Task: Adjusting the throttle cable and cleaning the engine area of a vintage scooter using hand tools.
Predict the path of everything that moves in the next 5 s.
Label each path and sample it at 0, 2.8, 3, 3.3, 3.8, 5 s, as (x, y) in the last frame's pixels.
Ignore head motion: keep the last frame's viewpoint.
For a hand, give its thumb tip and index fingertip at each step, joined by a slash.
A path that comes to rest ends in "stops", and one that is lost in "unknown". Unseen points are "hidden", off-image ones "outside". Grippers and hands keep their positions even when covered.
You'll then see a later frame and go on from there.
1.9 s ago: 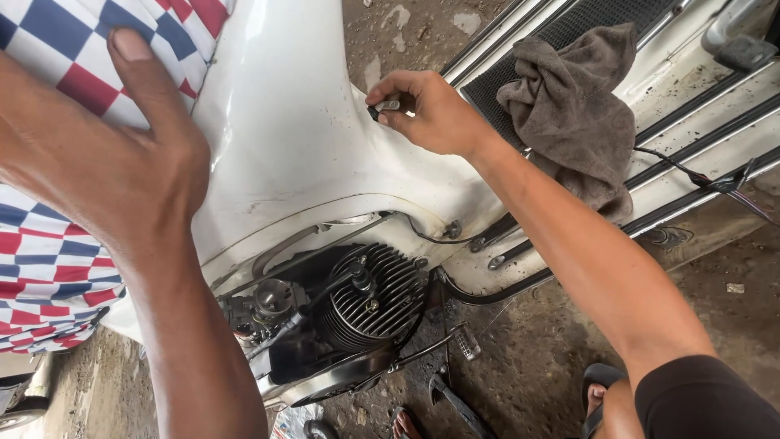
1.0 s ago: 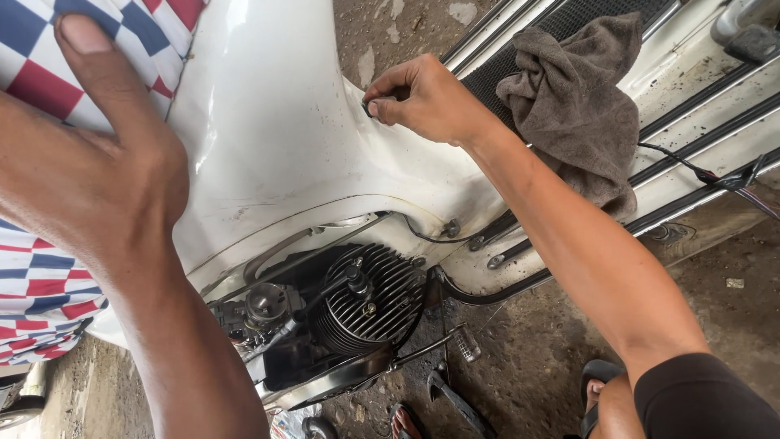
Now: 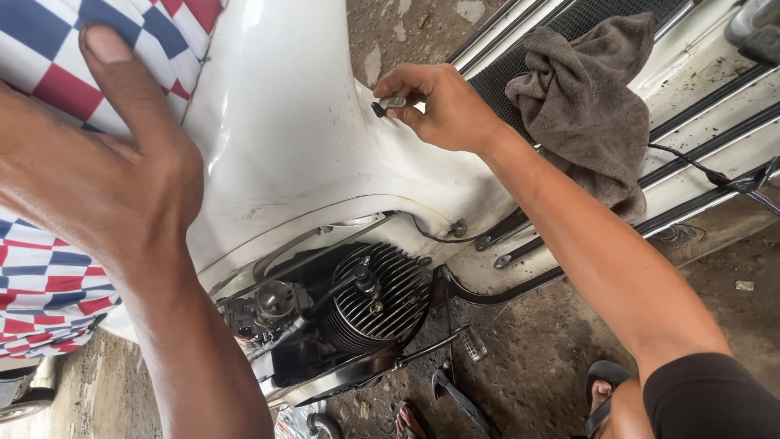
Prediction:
right hand: (391, 110)/(379, 99) (419, 48)/(416, 44) unknown

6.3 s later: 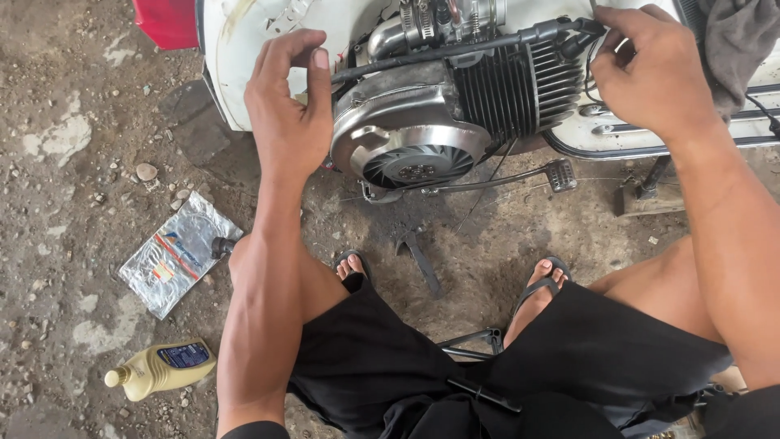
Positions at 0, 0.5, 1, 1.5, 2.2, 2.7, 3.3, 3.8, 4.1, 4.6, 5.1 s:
thin steel wire cable: (591, 179) (591, 179) (591, 179) (591, 179) (591, 179) (591, 179) (591, 179) (591, 179) (451, 228) (463, 245) (459, 247)
dark sheathed control cable: (490, 180) (490, 180) (490, 180) (494, 173) (580, 186) (593, 171) (539, 157) (494, 173) (489, 174) (498, 162) (496, 158)
left hand: (319, 54)/(322, 38) (333, 55)/(335, 39) (367, 79)/(373, 67) (418, 126)/(430, 125) (462, 158)/(458, 164) (455, 143)/(451, 146) (437, 129)/(438, 136) (467, 240)/(436, 216) (460, 252)/(439, 229) (468, 262)/(463, 249) (463, 257)/(456, 245)
right hand: (606, 52)/(596, 11) (627, 38)/(604, 5) (559, 134)/(548, 138) (465, 201)/(478, 201) (580, 203)/(578, 200) (614, 172)/(601, 176) (533, 202)/(532, 190) (466, 211)/(474, 205) (458, 206)/(458, 203) (486, 168)/(477, 170) (477, 164)/(473, 167)

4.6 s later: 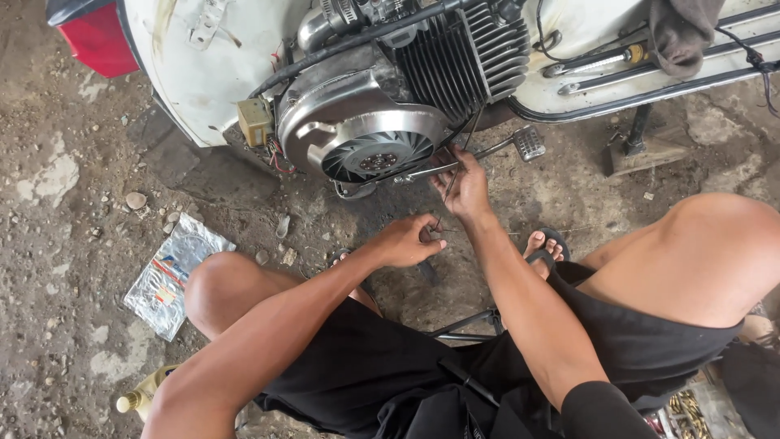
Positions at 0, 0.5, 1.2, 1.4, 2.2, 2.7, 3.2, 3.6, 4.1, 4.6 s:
thin steel wire cable: (448, 229) (446, 227) (444, 224) (445, 220) (440, 214) (449, 230) (489, 261) (498, 228) (497, 225) (494, 231)
dark sheathed control cable: (467, 140) (465, 136) (459, 149) (462, 140) (462, 142) (468, 139) (475, 134) (489, 132) (486, 146) (483, 148)
left hand: (444, 246)/(441, 233) (440, 241)/(435, 230) (437, 238)/(432, 230) (436, 238)/(427, 227) (428, 229)/(423, 221) (433, 225)/(429, 221) (465, 230)/(460, 225) (458, 245)/(458, 230) (436, 241)/(445, 245) (433, 234)/(434, 229)
right hand: (456, 148)/(449, 151) (449, 145)/(446, 148) (455, 144)/(454, 148) (459, 143)/(454, 145) (463, 149)/(459, 149) (465, 148)/(477, 144) (465, 158)/(469, 150) (478, 153)/(484, 149) (483, 146)/(487, 141) (476, 149)/(479, 147)

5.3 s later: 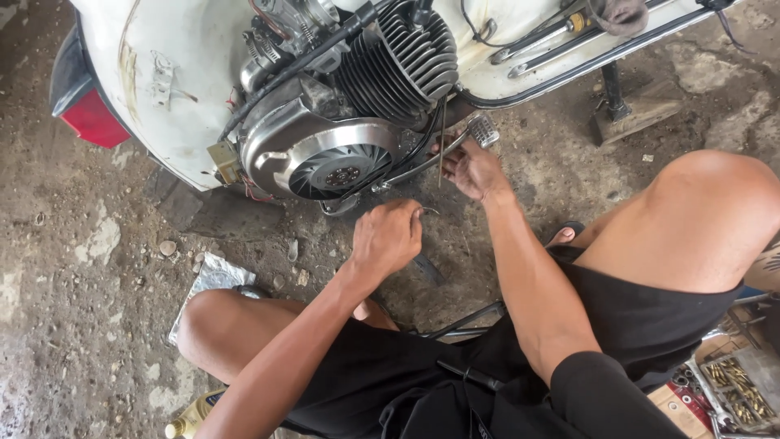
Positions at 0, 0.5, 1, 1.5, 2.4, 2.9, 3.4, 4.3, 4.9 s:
thin steel wire cable: (430, 211) (434, 215) (396, 186) (470, 150) hidden hidden (597, 141) (569, 156) (553, 152)
dark sheathed control cable: (441, 144) (449, 142) (471, 125) (517, 137) hidden hidden hidden hidden (452, 152)
left hand: (415, 216)/(419, 216) (416, 223)/(422, 223) (391, 217)/(403, 204) (449, 169)/(455, 162) (571, 90)/(574, 90) (700, 100)/(693, 101) (484, 195)/(500, 211) (497, 169)/(492, 176) (463, 190)/(450, 204)
right hand: (459, 142)/(445, 137) (449, 124)/(455, 130) (481, 115)/(484, 124) (512, 110)/(505, 116) (530, 176)/(496, 222) (527, 161)/(520, 159) (670, 149)/(662, 141) (681, 188)/(678, 176) (617, 189)/(597, 189)

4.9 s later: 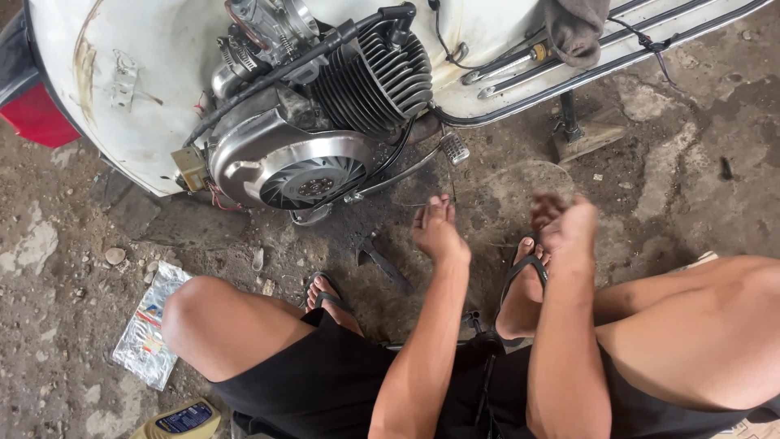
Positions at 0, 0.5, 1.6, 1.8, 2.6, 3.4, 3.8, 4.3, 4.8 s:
thin steel wire cable: (518, 165) (390, 260) (417, 199) (414, 198) (426, 176) (409, 200) (393, 204) (383, 201) (403, 204)
dark sheathed control cable: (450, 177) (450, 177) (450, 177) (450, 177) (450, 177) (450, 177) (429, 159) (416, 158) (404, 157)
left hand: (434, 198)/(421, 212) (485, 214)/(480, 210) (376, 197)/(381, 201) (383, 173)/(382, 177) (372, 168)/(382, 166) (351, 210)/(353, 207) (323, 216)/(325, 218) (304, 238)/(301, 238) (311, 243)/(310, 240)
right hand: (574, 200)/(557, 201) (464, 191)/(465, 180) (436, 132)/(431, 121) (431, 128)/(421, 112) (424, 118)/(416, 111) (436, 168)/(435, 161) (442, 168)/(438, 169) (465, 155)/(458, 150) (460, 167)/(458, 163)

